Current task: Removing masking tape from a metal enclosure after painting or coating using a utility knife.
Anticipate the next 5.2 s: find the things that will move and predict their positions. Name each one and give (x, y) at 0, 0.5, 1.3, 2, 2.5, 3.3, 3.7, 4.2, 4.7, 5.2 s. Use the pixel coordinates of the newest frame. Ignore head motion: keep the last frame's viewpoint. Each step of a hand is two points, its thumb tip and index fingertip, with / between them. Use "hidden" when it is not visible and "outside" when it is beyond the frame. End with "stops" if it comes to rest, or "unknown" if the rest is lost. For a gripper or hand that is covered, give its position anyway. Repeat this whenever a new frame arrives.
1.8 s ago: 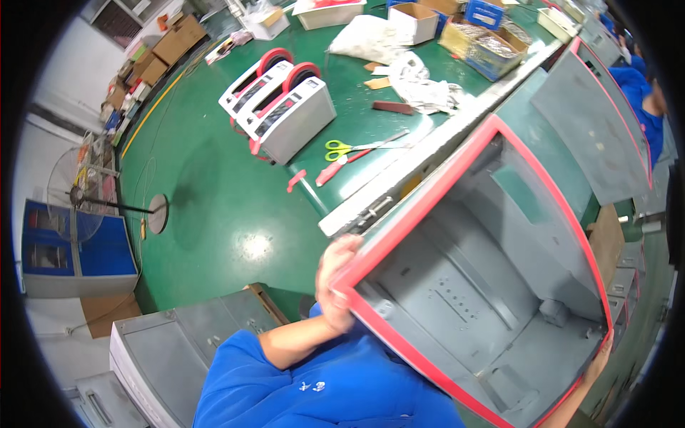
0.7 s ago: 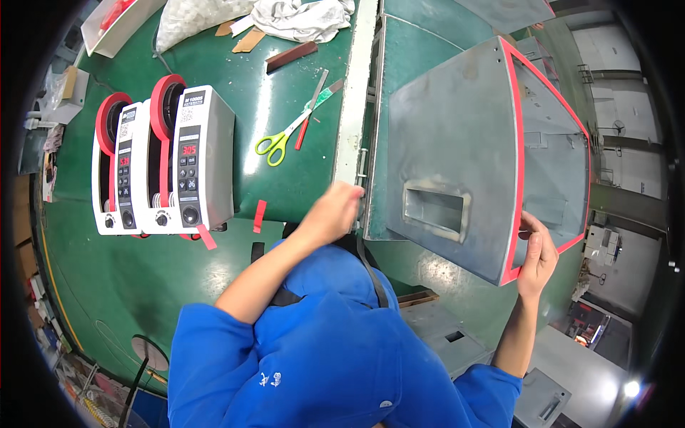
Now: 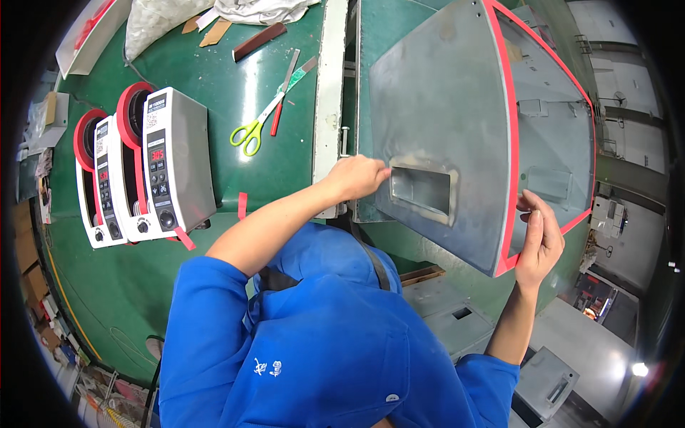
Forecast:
gray metal enclosure with red taped rim: (482, 134) (481, 140) (481, 142) (480, 148) (479, 152) stops
pink utility knife: (385, 171) (388, 177) (386, 171) (389, 174) (388, 182) (384, 182) (384, 191) (387, 190) (387, 191) (386, 184)
left hand: (390, 172)/(376, 175) (390, 176)/(376, 180) (388, 182)/(375, 186) (391, 179)/(378, 183) (385, 187)/(370, 193) stops

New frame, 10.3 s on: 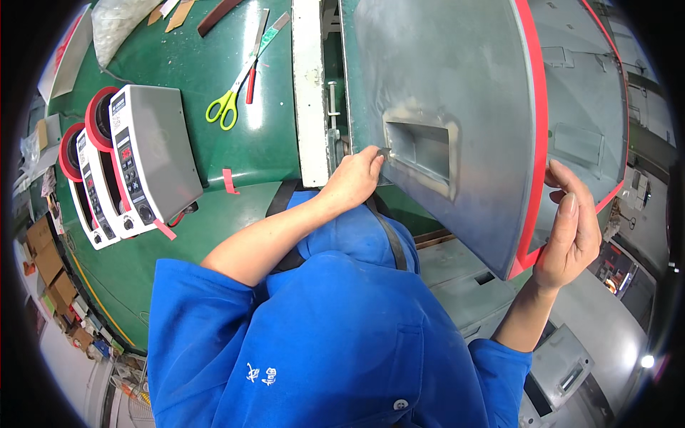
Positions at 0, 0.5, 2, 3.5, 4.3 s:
gray metal enclosure with red taped rim: (491, 116) (491, 114) (483, 96) (484, 100) (487, 108)

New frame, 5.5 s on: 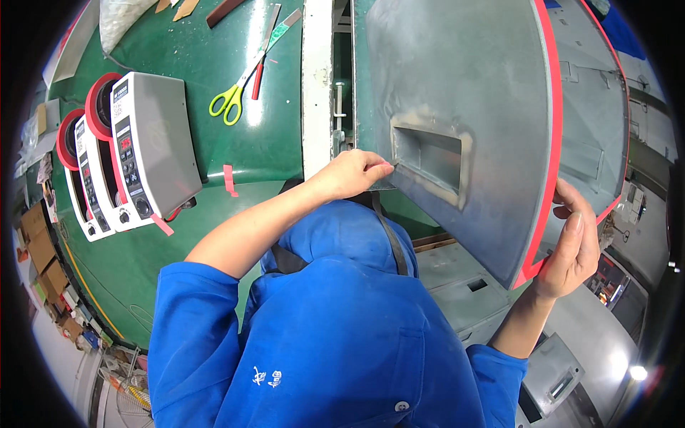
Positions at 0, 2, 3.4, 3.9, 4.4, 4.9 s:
pink utility knife: (385, 166) (386, 164) (381, 142) stops
left hand: (389, 168)/(381, 169) (389, 168)/(382, 165) (385, 150)/(375, 137) (386, 147)/(376, 136) stops

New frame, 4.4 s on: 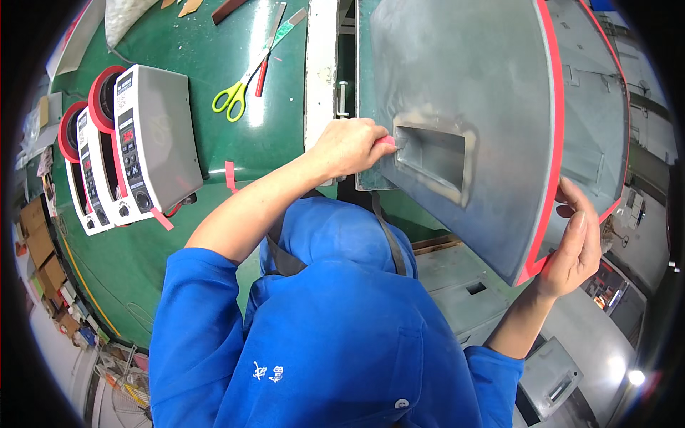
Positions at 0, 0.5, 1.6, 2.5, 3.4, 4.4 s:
pink utility knife: (386, 142) (386, 141) (380, 150) (383, 158) stops
left hand: (390, 148)/(379, 137) (391, 143)/(380, 134) (387, 155)/(373, 150) (390, 162)/(373, 158) (392, 163)/(387, 172) (389, 163)/(387, 171)

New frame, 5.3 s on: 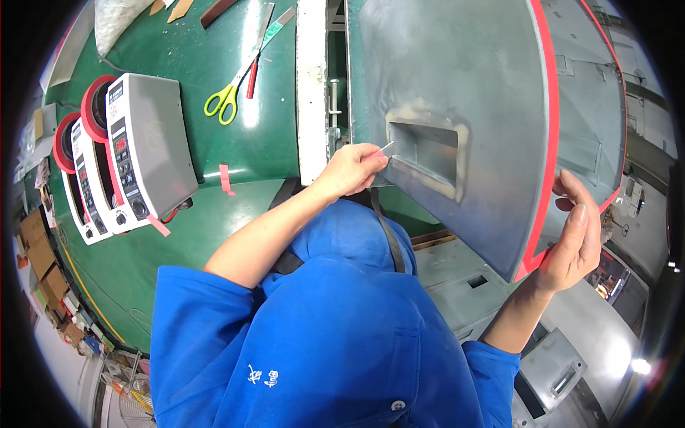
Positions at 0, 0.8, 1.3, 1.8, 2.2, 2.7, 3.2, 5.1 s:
gray metal enclosure with red taped rim: (495, 118) (494, 119) (495, 118) (495, 118) (495, 120) (494, 119) (495, 113) (484, 90)
pink utility knife: (378, 154) (383, 154) (382, 155) (379, 157) (374, 155) (375, 153) (369, 145) (431, 107)
left hand: (384, 160)/(383, 168) (389, 156)/(387, 166) (389, 158)/(388, 166) (384, 162)/(380, 172) (385, 158)/(374, 171) (385, 156)/(376, 168) (386, 154)/(378, 145) (442, 109)/(419, 125)

